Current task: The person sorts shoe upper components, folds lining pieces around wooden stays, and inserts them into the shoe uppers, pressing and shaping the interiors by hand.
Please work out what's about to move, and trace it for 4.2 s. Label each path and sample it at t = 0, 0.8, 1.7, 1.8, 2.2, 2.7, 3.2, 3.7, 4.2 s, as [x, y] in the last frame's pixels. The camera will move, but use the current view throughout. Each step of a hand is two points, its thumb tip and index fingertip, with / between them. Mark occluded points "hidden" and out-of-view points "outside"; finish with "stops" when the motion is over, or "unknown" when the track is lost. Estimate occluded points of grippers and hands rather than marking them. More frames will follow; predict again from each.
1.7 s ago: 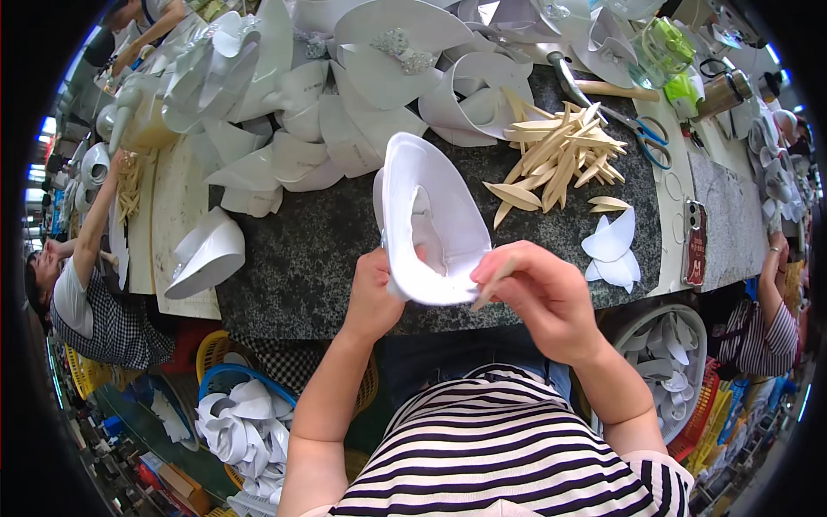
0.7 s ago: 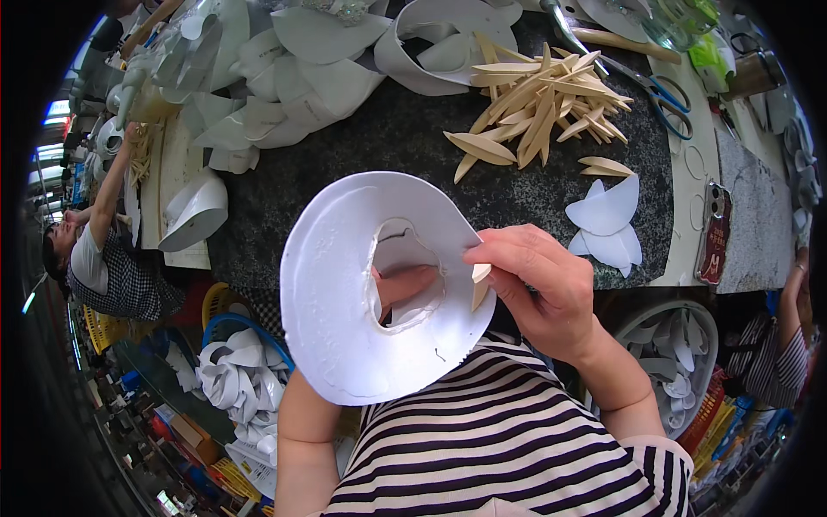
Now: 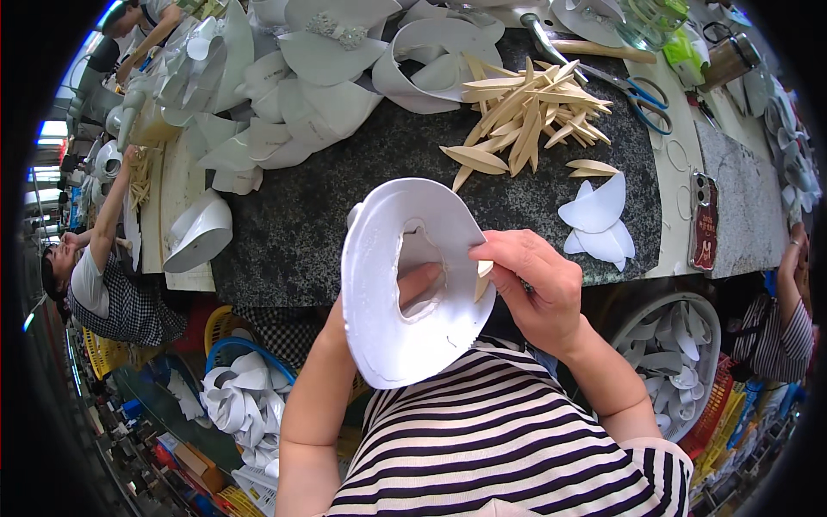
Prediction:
white shoe upper with rhinestone bow: [413, 282] [418, 310] [512, 234] [512, 235] [519, 239] [526, 240] [517, 243] [357, 266] [484, 251]
tan leaf-shaped stay: [482, 280] [487, 298] [447, 259] [448, 260] [452, 264] [459, 262] [449, 268] [423, 281] hidden
left hand: [438, 272]/[425, 232] [443, 282]/[437, 256] [432, 257]/[433, 252] [434, 257]/[435, 252] [439, 262]/[440, 255] [439, 258]/[439, 253] [440, 262]/[449, 252] [423, 284]/[411, 248] [416, 276]/[421, 266]
right hand: [488, 266]/[480, 249] [487, 287]/[480, 269] [476, 253]/[462, 212] [477, 256]/[462, 214] [479, 261]/[465, 217] [487, 249]/[478, 218] [474, 258]/[459, 229] [463, 283]/[476, 265] [452, 283]/[452, 226]

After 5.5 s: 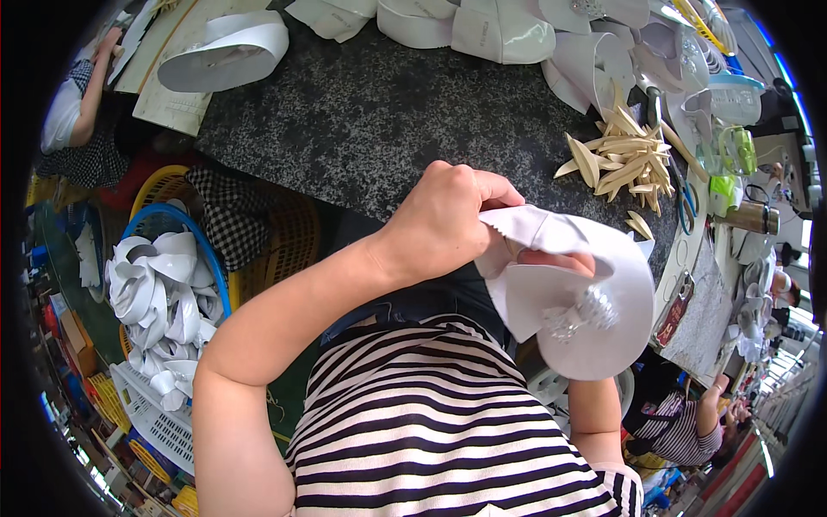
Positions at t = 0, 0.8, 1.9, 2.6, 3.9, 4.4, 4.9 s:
white shoe upper with rhinestone bow: [569, 282] [598, 236] [522, 297] [469, 234] [413, 190] [451, 170] [546, 108]
left hand: [497, 219]/[514, 202] [505, 222]/[503, 209] [481, 262]/[491, 243] [432, 217]/[442, 206] [396, 192]/[410, 176] [429, 184]/[438, 169] [454, 189]/[497, 122]
right hand: [569, 280]/[571, 258] [559, 247]/[568, 230] [515, 260]/[527, 239] [502, 295]/[503, 236] [598, 107]/[569, 92] [494, 234]/[483, 210] [570, 185]/[545, 152]

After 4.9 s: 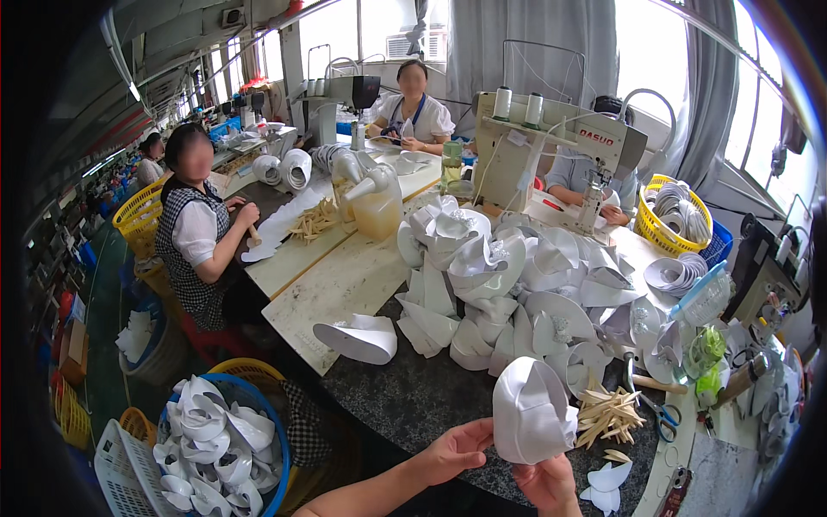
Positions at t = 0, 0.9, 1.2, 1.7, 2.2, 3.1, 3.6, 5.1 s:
white shoe upper with rhinestone bow: [532, 411] [505, 430] [516, 434] [511, 426] [508, 417] [496, 427] [500, 434] [495, 436]
left hand: [479, 455]/[507, 421] [486, 423]/[503, 418] [482, 433]/[511, 423] [501, 453]/[509, 429] [492, 443]/[500, 420] [494, 466]/[496, 446] [484, 458]/[491, 430] [487, 464]/[493, 441]
right hand: [546, 448]/[535, 433] [549, 414]/[535, 418] [552, 424]/[542, 417] [536, 423]/[532, 423] [520, 455]/[540, 435] [507, 467]/[517, 456] [512, 483]/[517, 474] [505, 458]/[511, 447]

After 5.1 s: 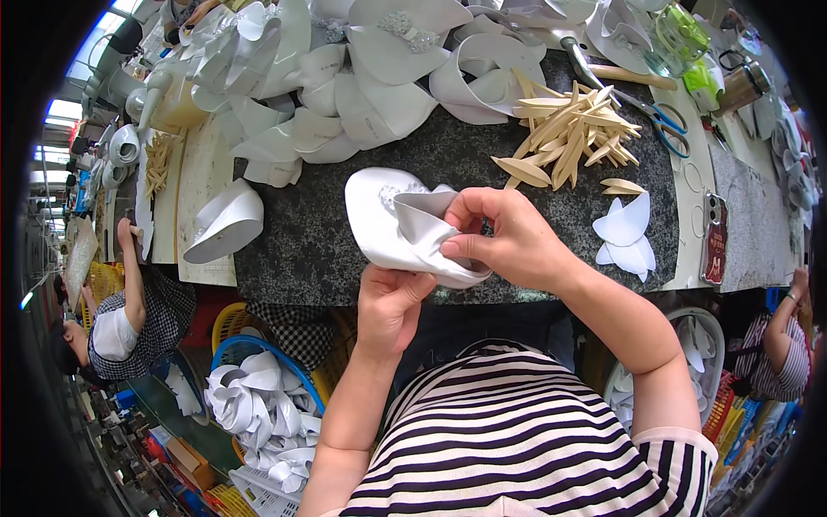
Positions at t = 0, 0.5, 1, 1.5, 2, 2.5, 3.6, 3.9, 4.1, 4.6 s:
white shoe upper with rhinestone bow: [413, 227] [402, 212] [407, 235] [414, 204] [420, 203] [411, 207] [412, 225] [410, 225] [409, 211] [412, 209]
left hand: [426, 275]/[417, 235] [424, 262]/[419, 227] [399, 257]/[388, 224] [395, 240]/[397, 216] [402, 249]/[392, 221] [402, 248]/[400, 215] [412, 271]/[403, 234] [413, 280]/[399, 240] [401, 269]/[385, 227] [416, 277]/[397, 230]
right hand: [447, 251]/[450, 230] [449, 262]/[452, 240] [447, 281]/[450, 260] [456, 271]/[449, 252] [449, 255]/[446, 239] [461, 232]/[470, 211] [458, 263]/[449, 251] [458, 281]/[448, 266] [454, 268]/[450, 256] [449, 269]/[441, 255]

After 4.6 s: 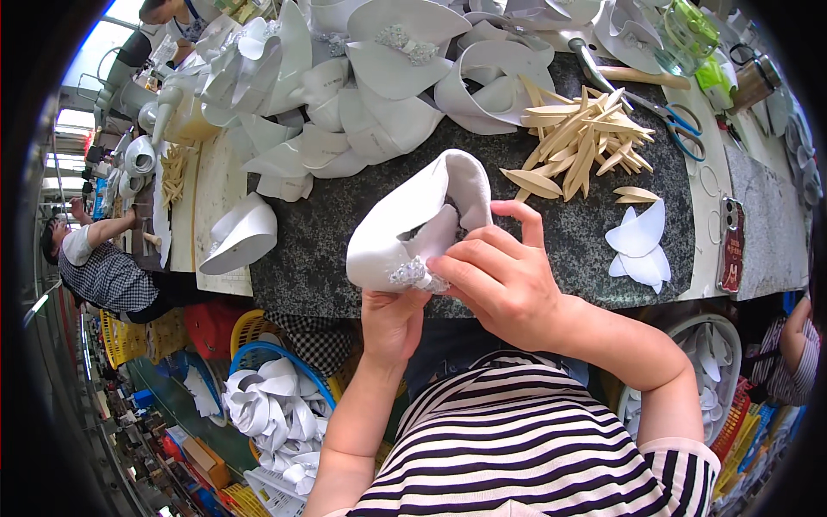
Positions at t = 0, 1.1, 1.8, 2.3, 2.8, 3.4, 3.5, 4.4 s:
white shoe upper with rhinestone bow: [420, 225] [440, 236] [427, 239] [424, 234] [425, 235] [428, 239] [432, 241] [421, 222]
left hand: [425, 292]/[406, 245] [423, 270]/[417, 242] [416, 281]/[409, 231] [411, 256]/[403, 227] [415, 262]/[411, 228] [395, 265]/[391, 229] [395, 263]/[393, 228] [392, 254]/[384, 204]
right hand: [456, 285]/[448, 271] [478, 248]/[464, 216] [470, 282]/[458, 269] [441, 276]/[450, 257] [438, 271]/[442, 251] [451, 264]/[454, 243] [445, 245]/[446, 224] [428, 220]/[438, 200]

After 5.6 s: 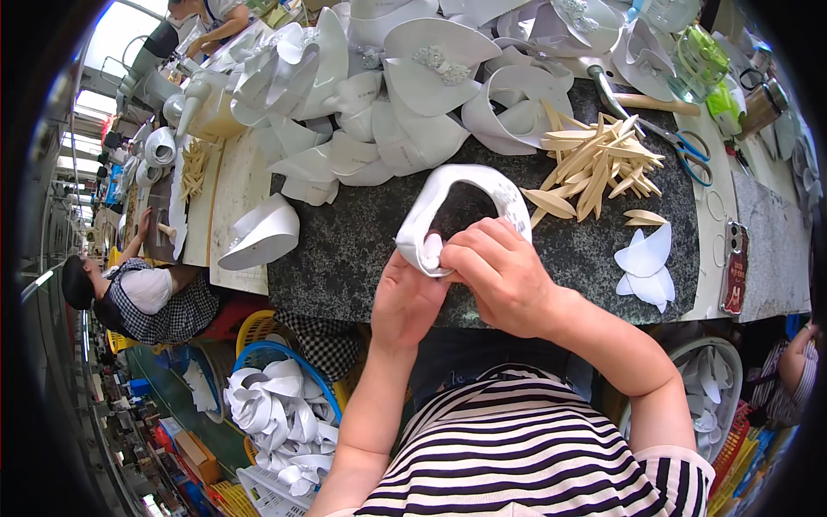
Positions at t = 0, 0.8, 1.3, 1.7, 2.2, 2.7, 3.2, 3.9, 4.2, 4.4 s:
white shoe upper with rhinestone bow: [459, 220] [432, 241] [437, 245] [442, 233] [453, 236] [446, 247] [494, 245] [486, 248] [479, 236] [471, 234]
left hand: [412, 282]/[419, 229] [396, 280]/[415, 245] [399, 280]/[411, 247] [395, 284]/[402, 250] [411, 285]/[410, 256] [467, 299]/[473, 280] [475, 307]/[480, 279] [473, 300]/[478, 271] [469, 285]/[474, 270] [467, 274]/[471, 263]
right hand: [460, 275]/[451, 257] [418, 252]/[420, 254] [416, 256]/[425, 246] [421, 286]/[426, 262] [425, 292]/[427, 271] [464, 341]/[453, 321] [522, 309]/[506, 280] [510, 296]/[506, 282] [507, 303]/[493, 278] [506, 330]/[483, 298]

